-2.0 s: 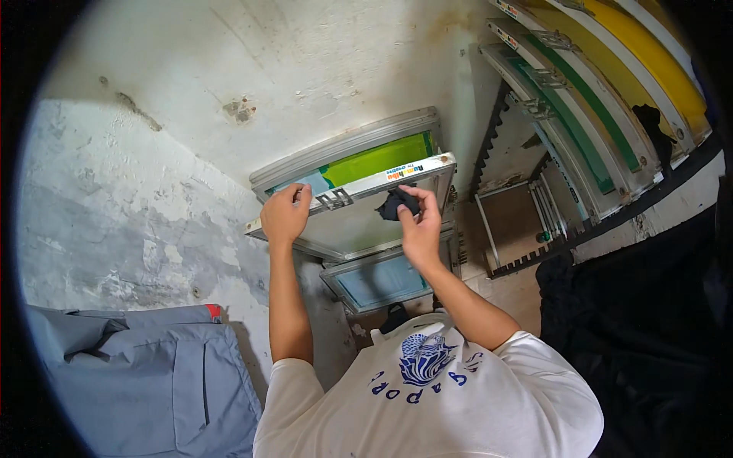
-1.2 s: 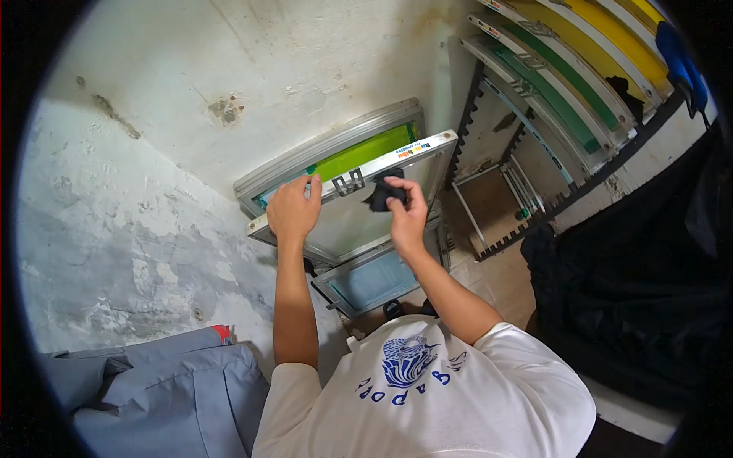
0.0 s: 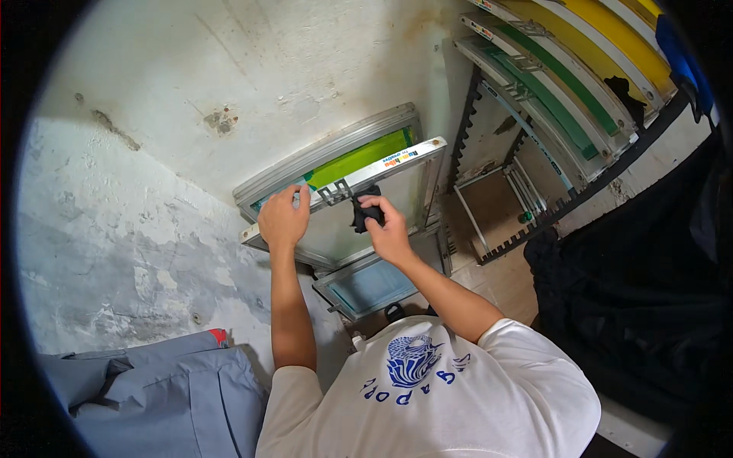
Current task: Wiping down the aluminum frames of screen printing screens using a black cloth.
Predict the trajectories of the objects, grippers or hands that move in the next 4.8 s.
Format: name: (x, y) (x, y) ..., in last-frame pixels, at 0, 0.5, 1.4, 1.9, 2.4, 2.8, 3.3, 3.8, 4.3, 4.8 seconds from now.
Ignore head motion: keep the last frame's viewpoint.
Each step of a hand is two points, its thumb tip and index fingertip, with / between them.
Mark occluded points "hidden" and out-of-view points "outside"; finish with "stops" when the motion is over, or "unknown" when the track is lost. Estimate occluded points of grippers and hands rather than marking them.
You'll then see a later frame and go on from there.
black cloth: (365, 211) (405, 190) (403, 165) (419, 174) (363, 199) (449, 143) (461, 127) (431, 162) (396, 164) (339, 165)
aluminum printing screen with pale mesh: (347, 226) (338, 232) (335, 234) (349, 232) (355, 233) (370, 217) (373, 210) (374, 207) (363, 211) (363, 223)
left hand: (305, 188)/(299, 194) (281, 206)/(276, 211) (265, 215)/(260, 225) (281, 212)/(275, 222) (308, 198)/(303, 208) (325, 179)/(319, 191) (340, 166)/(333, 179) (340, 163)/(332, 173) (325, 172)/(319, 182) (324, 188)/(313, 185)
right hand: (370, 220)/(367, 205) (409, 194)/(407, 186) (411, 172)/(409, 159) (422, 177)/(413, 155) (370, 206)/(354, 191) (458, 147)/(445, 132) (465, 119)/(460, 112) (438, 166)/(445, 138) (405, 169)/(399, 141) (345, 176)/(333, 153)

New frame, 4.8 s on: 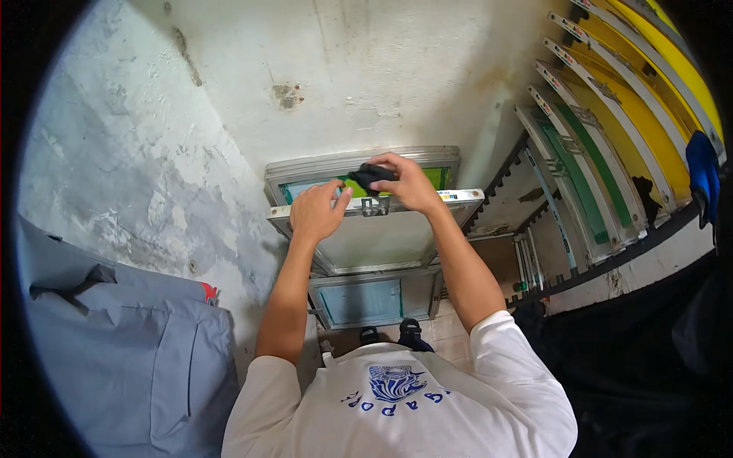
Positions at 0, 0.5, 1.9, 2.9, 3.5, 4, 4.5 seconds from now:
black cloth: (371, 176) (336, 193) (334, 186) (445, 297) (497, 203) (475, 201) (435, 214)
aluminum printing screen with pale mesh: (373, 238) (362, 241) (357, 239) (369, 233) (381, 234) stops
left hand: (349, 193)/(339, 187) (335, 201)/(333, 184) (324, 191)/(314, 186) (330, 180)/(323, 190) (353, 180)/(346, 189) (370, 177)/(362, 184) (367, 175)/(360, 183)
right hand: (373, 189)/(369, 164) (340, 188)/(340, 190) (334, 194)/(328, 189) (453, 292)/(449, 289) (488, 202)/(501, 200) (459, 196)/(472, 201) (426, 222)/(439, 223)

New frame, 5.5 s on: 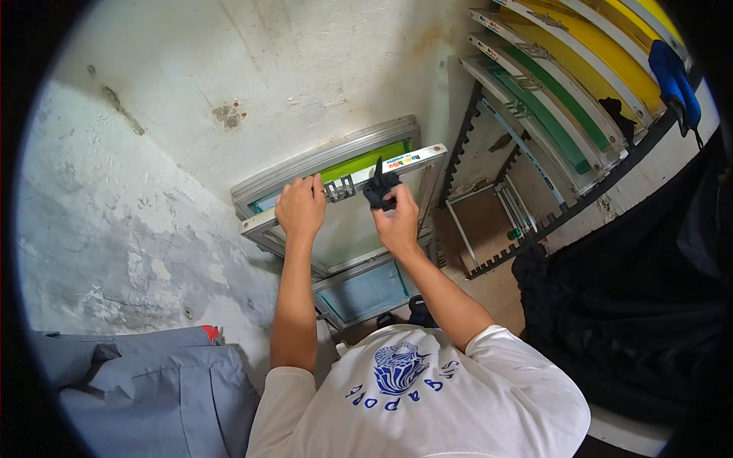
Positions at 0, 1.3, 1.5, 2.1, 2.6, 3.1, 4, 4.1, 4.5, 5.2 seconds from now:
black cloth: (380, 189) (372, 201) (341, 223) (312, 229) (334, 231) (356, 233) (421, 155) (417, 157) (414, 162) (389, 180)
aluminum printing screen with pale mesh: (347, 227) (329, 239) (328, 243) (351, 233) (360, 226) (357, 217) (346, 228) (341, 230) (343, 234) (360, 235)
left hand: (318, 177)/(313, 190) (278, 201)/(276, 204) (272, 206)/(278, 210) (312, 209)/(318, 203) (344, 190)/(345, 185) (336, 184)/(337, 180) (290, 192)/(284, 192) (287, 192)/(281, 193) (305, 191)/(308, 193) (348, 192)/(343, 194)
right hand: (375, 205)/(387, 196) (361, 199)/(375, 195) (334, 226)/(347, 219) (301, 231)/(314, 235) (260, 250)/(268, 240) (351, 247)/(360, 230) (421, 160)/(427, 158) (417, 161)/(422, 160) (415, 166)/(418, 161) (395, 190)/(393, 180)

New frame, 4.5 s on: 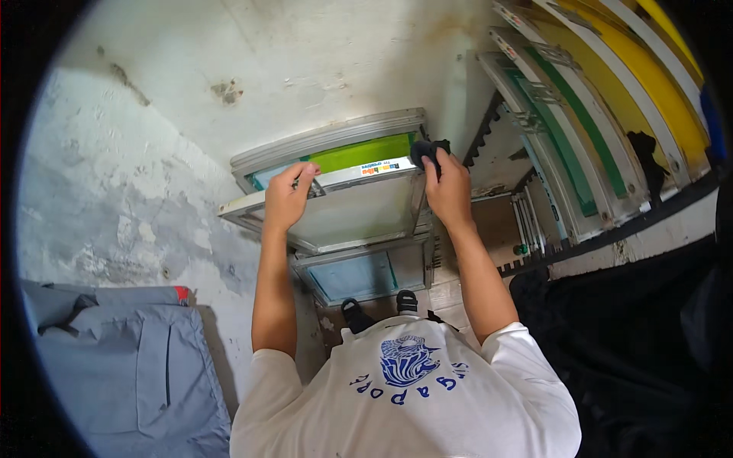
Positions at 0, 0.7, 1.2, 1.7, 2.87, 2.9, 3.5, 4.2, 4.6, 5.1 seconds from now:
black cloth: (427, 155) (398, 169) (415, 167) (476, 279) (366, 142) (362, 144) (289, 187) (296, 197) (327, 186) (317, 184)
aluminum printing screen with pale mesh: (345, 214) (359, 218) (368, 217) (373, 216) (366, 209) (366, 209) (346, 216) (341, 224) (355, 219) (372, 214)
left hand: (311, 166)/(315, 169) (351, 174)/(348, 175) (393, 172)/(384, 178) (406, 167)/(405, 164) (366, 145)/(360, 123) (368, 145)/(362, 122) (291, 179)/(288, 176) (295, 180)/(294, 181) (331, 165)/(329, 166) (359, 177)/(358, 174)
right hand: (427, 159)/(431, 153) (402, 179)/(402, 169) (420, 170)/(421, 159) (476, 280)/(478, 280) (380, 155)/(381, 134) (372, 153)/(375, 131) (330, 178)/(336, 163) (332, 176)/(337, 162) (358, 162)/(366, 151) (395, 144)/(406, 139)

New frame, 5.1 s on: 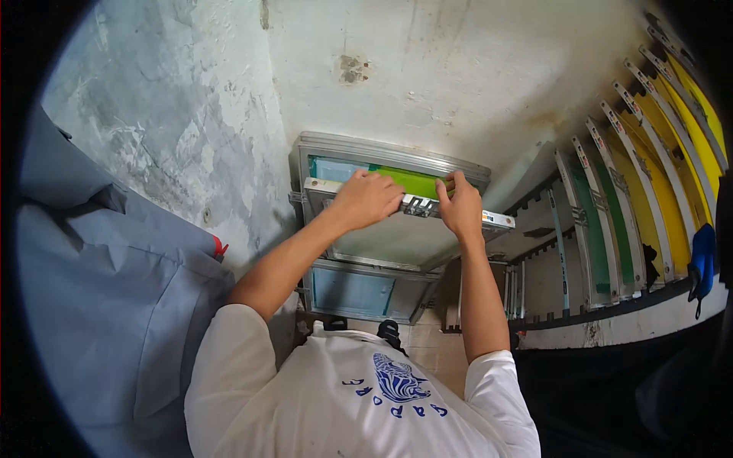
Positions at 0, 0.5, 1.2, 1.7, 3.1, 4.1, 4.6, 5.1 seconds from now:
black cloth: (356, 189) (347, 183) (282, 171) (248, 191) (364, 176) (425, 184) (432, 184) (396, 172)
aluminum printing screen with pale mesh: (395, 237) (397, 231) (386, 228) (364, 232) (379, 231) (393, 232) (394, 233) (386, 233)
left hand: (398, 199)/(396, 196) (345, 169)/(342, 175) (265, 159)/(287, 160) (259, 186)/(235, 186) (368, 171)/(354, 173) (428, 192)/(431, 178) (426, 181)/(425, 163) (375, 141)/(370, 144)
right hand: (438, 183)/(448, 182) (455, 178)/(465, 180) (421, 172)/(433, 176) (365, 172)/(376, 172) (398, 178)/(412, 183) (434, 188)/(435, 190) (433, 191)/(434, 181) (392, 182)/(396, 172)

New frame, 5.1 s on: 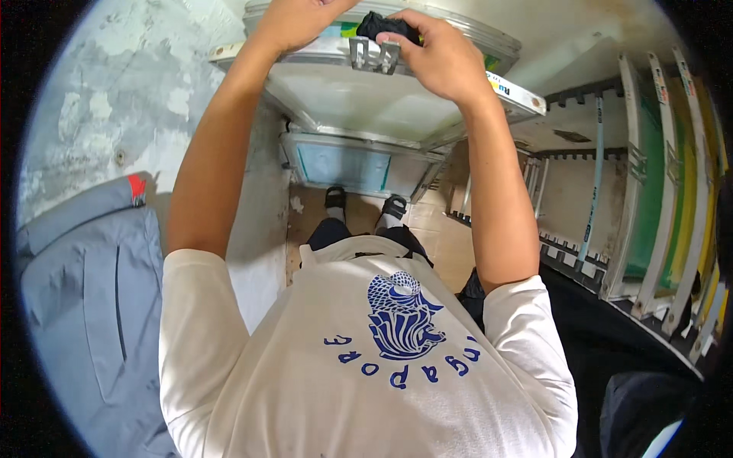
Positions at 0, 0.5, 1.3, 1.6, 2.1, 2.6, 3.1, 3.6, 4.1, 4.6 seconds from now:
black cloth: (386, 29) (386, 26) (444, 58) (430, 66) (449, 99) (487, 118) (500, 116) (469, 95) (448, 84) (430, 88)
aluminum printing screen with pale mesh: (368, 105) (369, 104) (382, 109) (389, 113) (375, 116) (369, 110) (375, 103) (384, 106) (379, 108) (368, 107)
left hand: outside (334, 19)/(322, 18) (378, 77)/(365, 54) (387, 92)/(374, 67) (366, 104)/(353, 82) (331, 99)/(322, 79) (334, 91)/(330, 73) (352, 92)/(345, 72) (350, 87)/(346, 65) (326, 86)/(325, 64)
right hand: (379, 40)/(387, 28) (385, 35)/(391, 32) (450, 68)/(452, 48) (447, 79)/(438, 62) (472, 126)/(462, 103) (491, 140)/(494, 127) (499, 136)/(509, 113) (467, 128)/(470, 103) (453, 111)/(455, 89) (435, 124)/(433, 95)

